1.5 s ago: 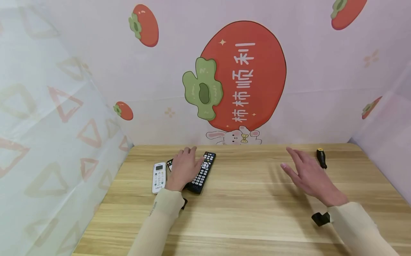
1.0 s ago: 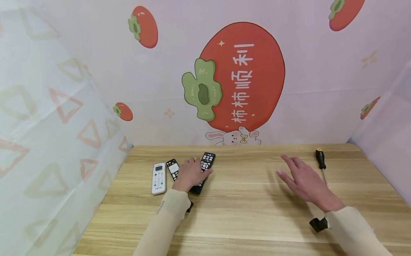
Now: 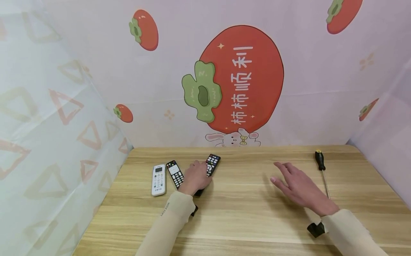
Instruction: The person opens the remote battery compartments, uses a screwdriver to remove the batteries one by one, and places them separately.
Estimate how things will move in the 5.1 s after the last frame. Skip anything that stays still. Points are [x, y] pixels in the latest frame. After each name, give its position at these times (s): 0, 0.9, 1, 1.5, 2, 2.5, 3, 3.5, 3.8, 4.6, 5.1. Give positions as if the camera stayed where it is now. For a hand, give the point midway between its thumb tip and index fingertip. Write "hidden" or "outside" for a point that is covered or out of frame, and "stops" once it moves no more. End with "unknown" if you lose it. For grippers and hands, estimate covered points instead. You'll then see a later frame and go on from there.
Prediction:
large black remote control: [207, 174] [241, 196] [243, 198] [251, 207] [251, 207] [249, 207] [247, 197] [251, 190] [250, 191] [247, 194] [247, 193]
left hand: [205, 172] [240, 198] [243, 201] [250, 209] [250, 211] [237, 191] [226, 180] [229, 180] [231, 181] [234, 184] [239, 187]
right hand: [271, 172] [261, 180] [259, 183] [259, 200] [258, 205] [258, 209] [259, 201] [263, 192] [262, 191] [259, 194] [260, 194]

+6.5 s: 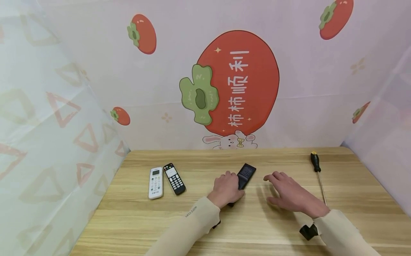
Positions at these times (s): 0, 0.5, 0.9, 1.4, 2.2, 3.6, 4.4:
large black remote control: [240, 183] [240, 185] [240, 185] [239, 186] [241, 188] [250, 180] [254, 174]
left hand: [235, 188] [235, 188] [236, 190] [237, 191] [234, 197] [220, 184] [221, 184]
right hand: [263, 190] [262, 191] [261, 192] [258, 193] [246, 184] [247, 179] [251, 172]

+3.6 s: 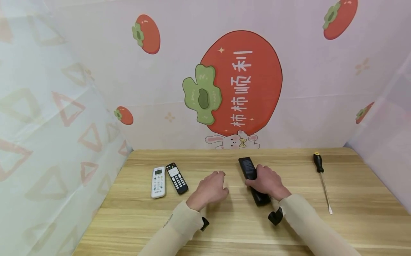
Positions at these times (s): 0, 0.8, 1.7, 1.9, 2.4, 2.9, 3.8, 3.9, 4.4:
left hand: [222, 184] [224, 184] [230, 184] [231, 183] [246, 180] [254, 181] [254, 181] unknown
right hand: [250, 179] [253, 172] [256, 174] [256, 174] [262, 174] [264, 180] [258, 183] stops

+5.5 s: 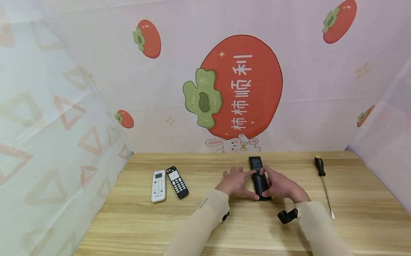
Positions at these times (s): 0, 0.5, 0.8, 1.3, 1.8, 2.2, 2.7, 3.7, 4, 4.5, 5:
small black battery cover: [261, 186] [262, 186] [263, 182] [270, 172] [293, 164] [295, 161] [298, 163] stops
right hand: [259, 186] [259, 185] [260, 182] [267, 169] [292, 159] [296, 156] [302, 158] [305, 160] [311, 159] unknown

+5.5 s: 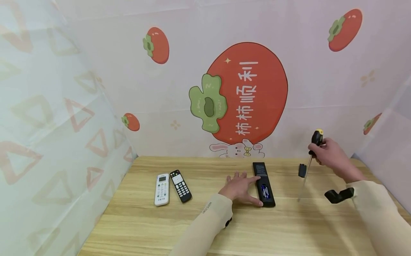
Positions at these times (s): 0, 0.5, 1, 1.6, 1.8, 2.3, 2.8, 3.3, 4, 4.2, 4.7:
screwdriver with black and yellow handle: [311, 156] [315, 145] [311, 141] [311, 141] [311, 141] [310, 141] stops
right hand: [309, 147] [316, 135] [314, 134] [313, 133] [313, 133] [309, 136] [308, 138] [308, 139] [310, 139] stops

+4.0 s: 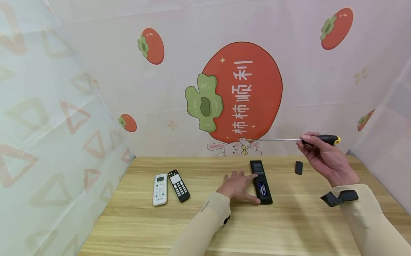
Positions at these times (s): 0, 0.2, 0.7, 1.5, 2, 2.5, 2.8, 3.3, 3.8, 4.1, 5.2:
screwdriver with black and yellow handle: [302, 140] [301, 140] [302, 142] [302, 145] [297, 149] [289, 154] [287, 154] [283, 164] [280, 167] [279, 168] [276, 169]
right hand: [304, 137] [304, 137] [306, 138] [302, 141] [294, 145] [287, 149] [284, 150] [278, 160] [275, 163] [275, 165] [271, 168]

